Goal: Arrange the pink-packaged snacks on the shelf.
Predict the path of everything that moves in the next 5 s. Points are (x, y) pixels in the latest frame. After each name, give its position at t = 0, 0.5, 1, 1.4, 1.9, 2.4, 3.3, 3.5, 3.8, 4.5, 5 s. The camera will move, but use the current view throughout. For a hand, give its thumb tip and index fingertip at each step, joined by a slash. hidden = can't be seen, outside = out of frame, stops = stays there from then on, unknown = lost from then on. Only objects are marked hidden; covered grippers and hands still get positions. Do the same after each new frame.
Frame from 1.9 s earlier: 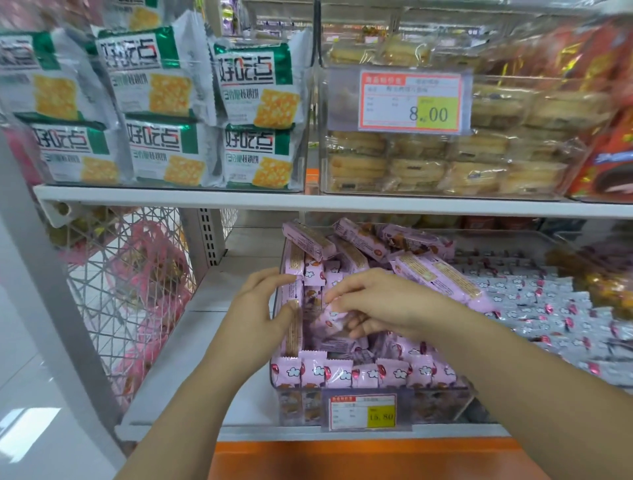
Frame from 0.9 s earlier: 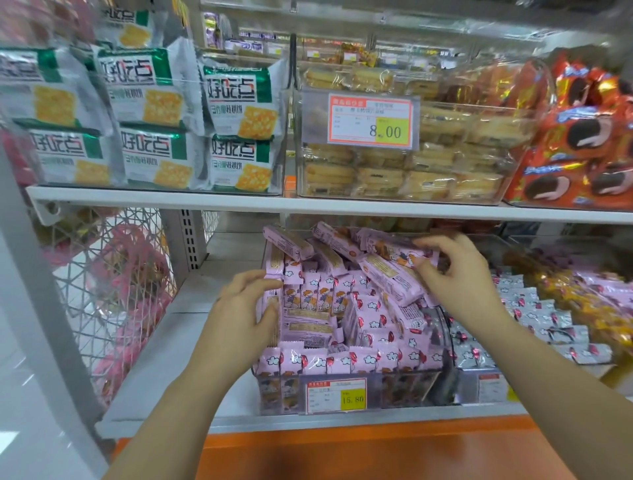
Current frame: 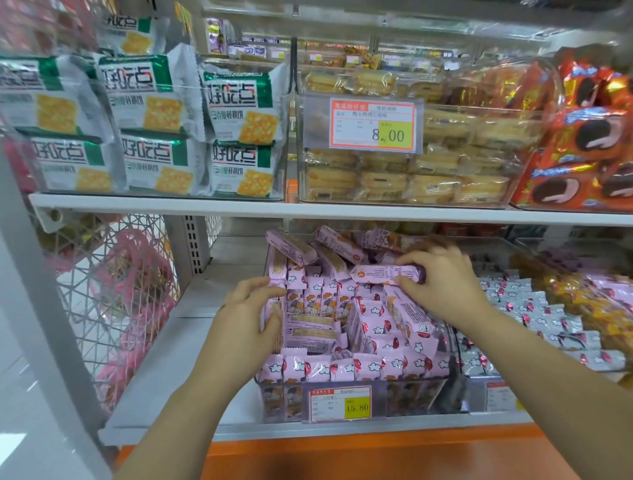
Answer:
pink snack packet: hidden hidden hidden hidden hidden hidden (459, 275) (458, 275) (475, 247) (391, 243) (391, 243)
pink snack packet: (273, 315) (273, 315) (273, 315) (271, 320) (438, 274) (442, 331) stops
left hand: (275, 308)/(286, 288) (274, 306)/(282, 288) (263, 301)/(271, 282) (263, 299)/(272, 278) (276, 308)/(289, 283) (390, 325)/(399, 295) (381, 310)/(391, 292) (381, 309)/(391, 291) (370, 306)/(384, 290) (303, 293)/(315, 282) (241, 318)/(258, 302)
right hand: (396, 272)/(393, 258) (375, 275)/(375, 255) (284, 312)/(290, 286) (260, 309)/(280, 312) (429, 280)/(457, 256) (428, 344)/(431, 320) (457, 279)/(454, 265) (456, 279)/(461, 267) (487, 258)/(494, 249) (404, 253)/(408, 243) (276, 322)/(277, 299)

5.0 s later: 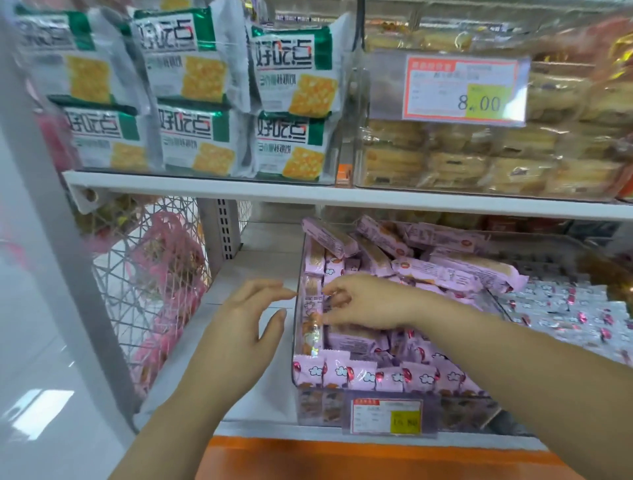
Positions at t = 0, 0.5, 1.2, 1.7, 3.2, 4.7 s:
pink snack packet: (312, 317) (346, 291) (490, 303) hidden (476, 296) (476, 296)
pink snack packet: (350, 323) (350, 323) (350, 323) (335, 319) (289, 287) (373, 270)
pink snack packet: (351, 340) (351, 340) (351, 340) (351, 340) (337, 323) (427, 300)
left hand: (278, 312)/(296, 296) (298, 309)/(314, 286) (337, 311)/(350, 290) (289, 304)/(305, 283) (273, 269)/(261, 242) (360, 300)/(360, 279)
right hand: (315, 319)/(314, 292) (339, 288)/(344, 265) (500, 311)/(512, 305) (339, 324)/(333, 311) (327, 383)/(327, 349) (442, 299)/(424, 250)

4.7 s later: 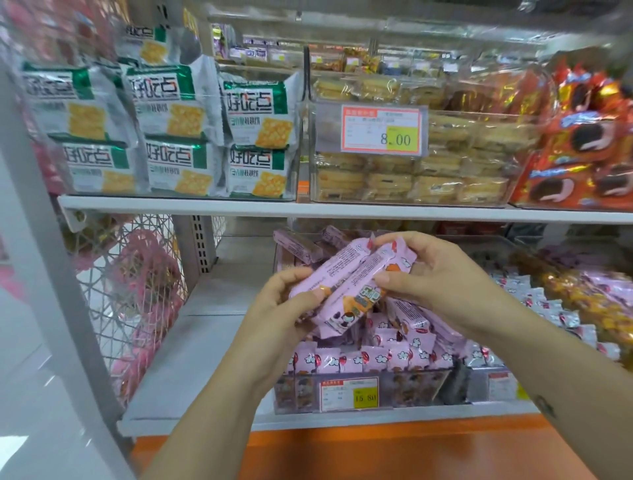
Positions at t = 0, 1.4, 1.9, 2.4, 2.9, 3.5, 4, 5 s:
pink snack packet: (415, 286) (415, 286) (415, 286) (415, 286) (415, 286) (415, 286) (447, 295) (421, 271)
pink snack packet: (331, 270) (468, 252) (451, 256) (418, 277) (368, 280) hidden hidden hidden
pink snack packet: (366, 287) (485, 273) (463, 278) (431, 309) (385, 291) hidden hidden hidden
pink snack packet: hidden (325, 329) (315, 277) (353, 282) (332, 262) hidden hidden hidden
left hand: (320, 294)/(319, 277) (303, 316)/(313, 302) (299, 278)/(308, 278) (355, 329)/(355, 290) (340, 284)/(345, 263) (348, 309)/(348, 320) (373, 334)/(350, 300) (368, 285)/(356, 272)
right hand: (377, 285)/(366, 250) (485, 266)/(499, 250) (470, 273)/(474, 251) (445, 307)/(435, 275) (369, 293)/(372, 262) (387, 297)/(392, 282) (423, 302)/(422, 289) (434, 284)/(438, 272)

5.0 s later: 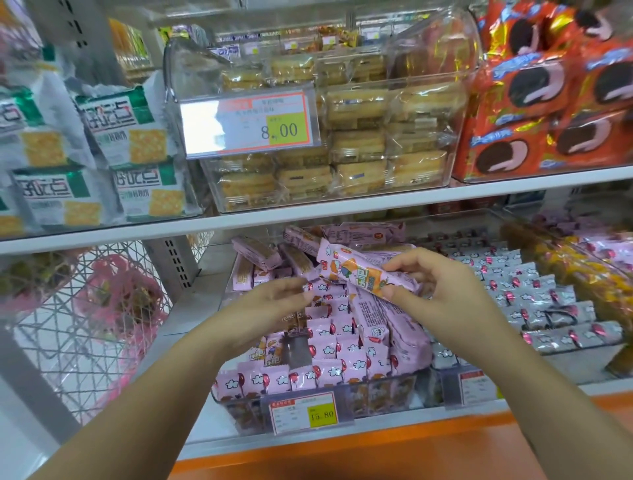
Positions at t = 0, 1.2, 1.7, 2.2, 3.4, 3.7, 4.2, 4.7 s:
pink snack packet: hidden hidden hidden hidden (236, 351) (236, 351) (237, 344) (235, 335)
left hand: (316, 291)/(311, 275) (340, 317)/(312, 297) (334, 321)/(310, 295) (188, 318)/(192, 303) (210, 335)/(215, 314) (211, 335)/(215, 315) (210, 334)/(213, 315) (204, 332)/(211, 311)
right hand: (381, 284)/(382, 270) (387, 287)/(383, 279) (382, 290)/(375, 285) (232, 307)/(234, 301) (187, 322)/(238, 339) (198, 316)/(240, 331) (214, 297)/(244, 329) (245, 341)/(233, 342)

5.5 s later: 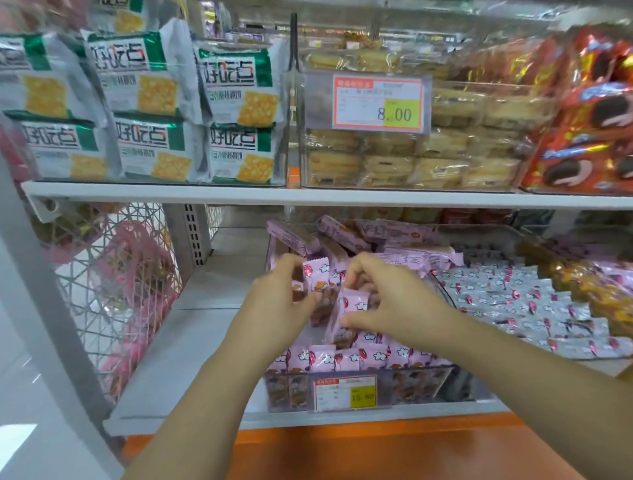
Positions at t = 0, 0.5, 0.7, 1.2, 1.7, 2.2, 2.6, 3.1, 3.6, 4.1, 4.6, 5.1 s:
pink snack packet: (398, 260) (398, 260) (398, 260) (398, 260) (392, 264) (386, 267) (382, 270) (391, 256) (350, 257) (305, 263) (337, 273) hidden
pink snack packet: (427, 255) (427, 255) (427, 255) (427, 255) (427, 255) (427, 255) hidden hidden hidden (410, 255) (431, 255) (431, 255)
pink snack packet: hidden hidden (411, 304) (402, 291) (402, 269) (341, 284) hidden hidden hidden hidden hidden hidden
pink snack packet: (348, 315) (372, 299) hidden hidden hidden hidden hidden hidden hidden hidden hidden hidden
pink snack packet: (318, 282) (344, 301) hidden hidden hidden hidden hidden hidden hidden hidden hidden hidden
left hand: (320, 290)/(313, 269) (346, 302)/(339, 299) (355, 319)/(346, 302) (348, 309)/(345, 298) (321, 309)/(325, 281) (322, 312)/(328, 294) (325, 300)/(333, 286) (324, 303)/(334, 290) (323, 279)/(317, 255) (319, 263)/(305, 243) (354, 279)/(336, 288) (347, 277)/(322, 282)
right hand: (333, 319)/(344, 290) (372, 300)/(362, 288) (412, 287)/(406, 278) (405, 340)/(381, 299) (423, 270)/(409, 259) (338, 287)/(332, 262) (395, 261)/(380, 245) (407, 255)/(405, 245) (368, 240)/(385, 233) (427, 258)/(429, 248) (443, 305)/(437, 290) (442, 307)/(436, 294)

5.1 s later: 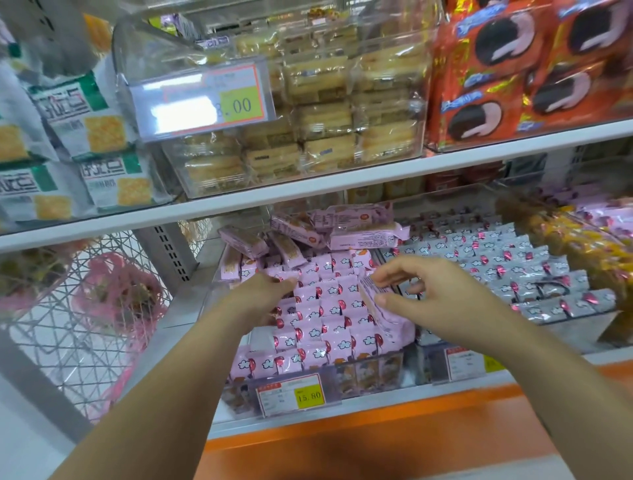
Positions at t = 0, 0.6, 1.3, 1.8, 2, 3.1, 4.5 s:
pink snack packet: (352, 216) (352, 216) (352, 216) (352, 216) (352, 216) (352, 216) (362, 232)
pink snack packet: (368, 237) (368, 237) (368, 237) (368, 237) (369, 237) (265, 290) hidden
pink snack packet: (388, 309) (388, 307) (385, 263) (316, 271) (291, 269) (204, 292) hidden
left hand: (296, 273)/(280, 282) (296, 289)/(280, 276) (306, 281)/(296, 241) (293, 273)/(287, 253) (270, 269)/(262, 252) (203, 287)/(189, 263) (289, 328)/(278, 290)
right hand: (372, 294)/(365, 280) (369, 344)/(351, 289) (401, 250)/(399, 247) (388, 232)/(382, 238) (382, 242)/(390, 209) (288, 252)/(298, 263) (367, 237)/(375, 216)

